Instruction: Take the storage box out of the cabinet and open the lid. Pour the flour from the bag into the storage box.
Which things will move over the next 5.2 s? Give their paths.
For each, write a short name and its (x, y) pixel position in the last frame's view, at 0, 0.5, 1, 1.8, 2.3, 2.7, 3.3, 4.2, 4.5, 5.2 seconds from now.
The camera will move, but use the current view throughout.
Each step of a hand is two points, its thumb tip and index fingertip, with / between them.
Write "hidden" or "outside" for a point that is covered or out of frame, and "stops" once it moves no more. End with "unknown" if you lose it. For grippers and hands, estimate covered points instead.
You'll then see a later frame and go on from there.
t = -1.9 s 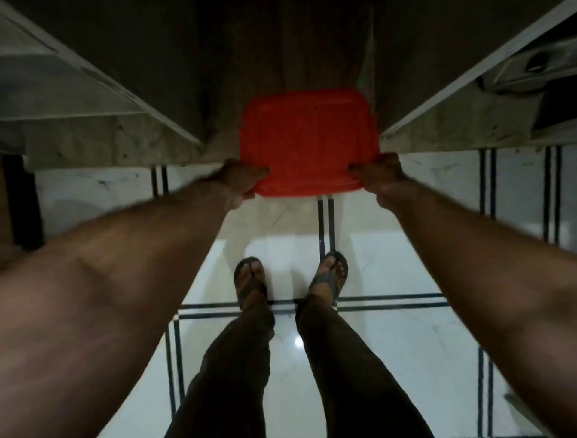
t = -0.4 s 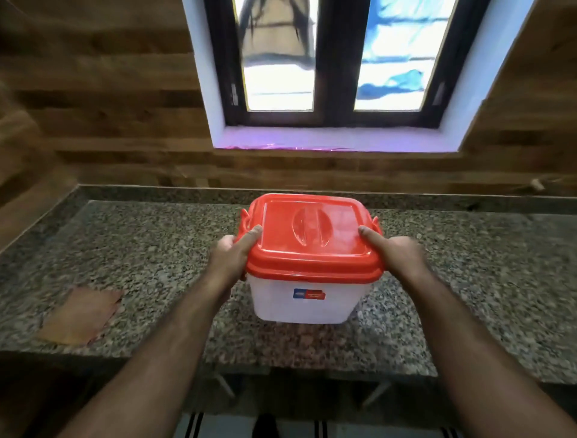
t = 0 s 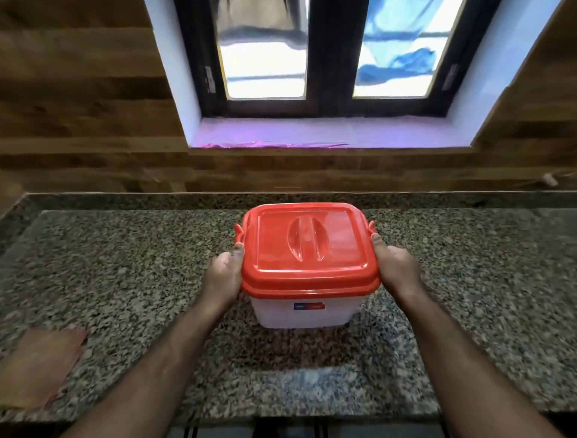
translucent plastic storage box: (307, 300) (316, 298) (315, 301) (320, 291) (316, 261) (313, 262) (319, 263) hidden hidden hidden
red plastic lid: (307, 246) (308, 250) (306, 249) (313, 217) (431, 147) (408, 227) (399, 284) hidden hidden hidden
left hand: (238, 242)/(247, 267) (225, 256)/(243, 271) (236, 271)/(249, 280) (218, 239)/(228, 250) (371, 302)/(335, 286) (349, 303)/(328, 289) (357, 306)/(331, 290) outside unknown
right hand: (376, 233)/(371, 266) (391, 241)/(375, 268) (378, 252)/(370, 271) (360, 206)/(361, 195) (438, 165)/(487, 148) (424, 251)/(433, 241) (396, 337)/(395, 329) outside outside outside

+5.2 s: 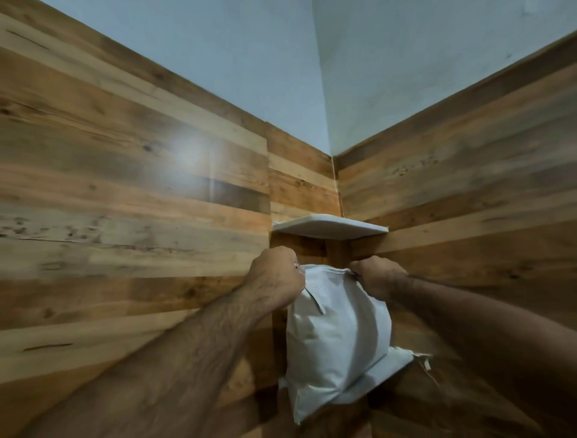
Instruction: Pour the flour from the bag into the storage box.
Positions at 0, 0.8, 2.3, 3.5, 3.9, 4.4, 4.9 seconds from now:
white zippered flour bag: (335, 336) outside hidden hidden hidden hidden hidden
left hand: (301, 264)/(296, 274) outside unknown
right hand: (357, 272)/(355, 282) outside unknown

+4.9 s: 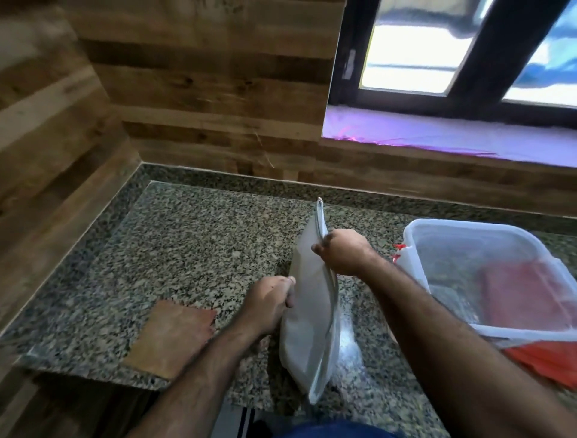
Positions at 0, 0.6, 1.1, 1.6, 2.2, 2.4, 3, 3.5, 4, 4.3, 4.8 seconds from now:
white zippered flour bag: (312, 307) (326, 226) (349, 187) (427, 161) (487, 188) (497, 198) (547, 219) (522, 243) (507, 253) (495, 239) (473, 238)
left hand: (291, 280)/(291, 305) (250, 131)/(249, 170) (252, 133)/(261, 147) (355, 37)/(381, 66) (481, 41)/(478, 85) (522, 56)/(519, 107) (575, 90)/(566, 135) outside/(552, 151) outside/(569, 164) (547, 150)/(495, 185) (387, 197)/(369, 220)
right hand: (312, 242)/(326, 255) (306, 138)/(340, 155) (382, 88)/(402, 118) (509, 106)/(500, 147) (547, 165)/(513, 180) (543, 185)/(513, 198) outside outside/(558, 171) (527, 191)/(541, 187) (566, 190)/(549, 207) (564, 205)/(535, 219)

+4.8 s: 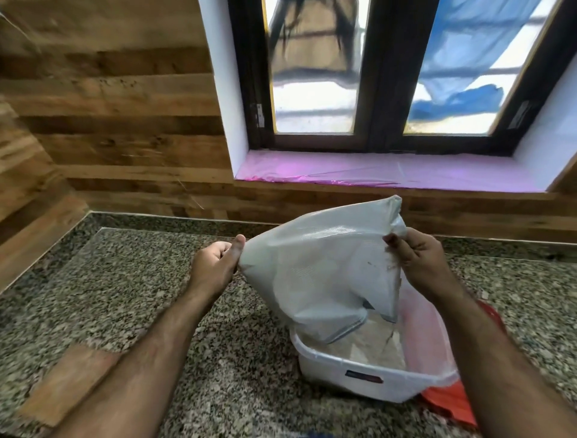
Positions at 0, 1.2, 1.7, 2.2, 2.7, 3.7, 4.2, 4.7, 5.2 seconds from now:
white zippered flour bag: (325, 266) (359, 281) (354, 275) (360, 279) (361, 274) (362, 274) (361, 288) (354, 277) (349, 279)
left hand: (241, 232)/(242, 255) (301, 187)/(279, 229) (295, 168)/(290, 209) (263, 217)/(290, 193) (269, 208)/(291, 199) (348, 218)/(317, 176) (388, 227)/(346, 228) (380, 211)/(353, 222) (380, 214)/(351, 224)
right hand: (389, 230)/(385, 245) (440, 295)/(444, 227) (404, 282)/(388, 231) (405, 264)/(400, 237) (408, 264)/(406, 238) (425, 265)/(405, 241) (395, 271)/(397, 193) (405, 246)/(442, 193) (413, 245)/(446, 192)

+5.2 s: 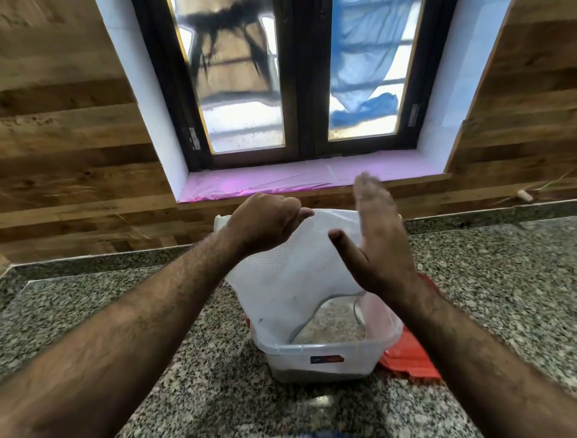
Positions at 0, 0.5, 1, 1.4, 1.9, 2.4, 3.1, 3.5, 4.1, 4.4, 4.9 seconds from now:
white zippered flour bag: (293, 269) (288, 268) (291, 248) (279, 243) (284, 250) (281, 236) (253, 223) (212, 271) (176, 375) (166, 372) (179, 370)
left hand: (308, 208)/(286, 221) (298, 199)/(275, 214) (234, 184)/(221, 213) (198, 207)/(195, 230) (255, 203)/(236, 206) (217, 187)/(209, 220) (162, 203)/(179, 232) (129, 244)/(155, 257) (147, 364)/(129, 344) (156, 354)/(161, 322) (141, 409)/(178, 330)
right hand: (331, 225)/(355, 180) (341, 227)/(352, 192) (376, 212)/(358, 219) (368, 195)/(362, 225) (375, 194)/(358, 221) (395, 196)/(369, 203) (308, 246)/(306, 224) (255, 252)/(245, 242) (207, 357)/(220, 346) (149, 389)/(173, 342) outside/(174, 364)

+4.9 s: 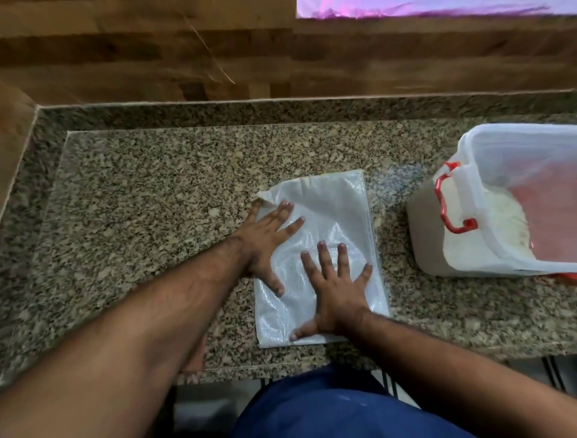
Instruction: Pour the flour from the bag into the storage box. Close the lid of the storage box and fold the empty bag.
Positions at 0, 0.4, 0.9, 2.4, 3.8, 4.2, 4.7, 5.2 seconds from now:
translucent plastic storage box: (505, 203) (505, 203) (505, 203) (505, 203) (505, 203) (513, 262) (522, 264) (522, 264)
red plastic lid: (554, 221) (554, 221) (554, 221) outside (504, 195) (507, 194) (515, 195) (518, 189)
left hand: (288, 291)/(301, 213) (318, 205)/(313, 197) outside outside/(576, 90) (522, 199)/(480, 226) (550, 192)/(470, 209) (529, 174)/(478, 189) outside/(528, 172)
right hand: (291, 336)/(309, 250) (332, 293)/(335, 232) outside outside outside outside outside outside

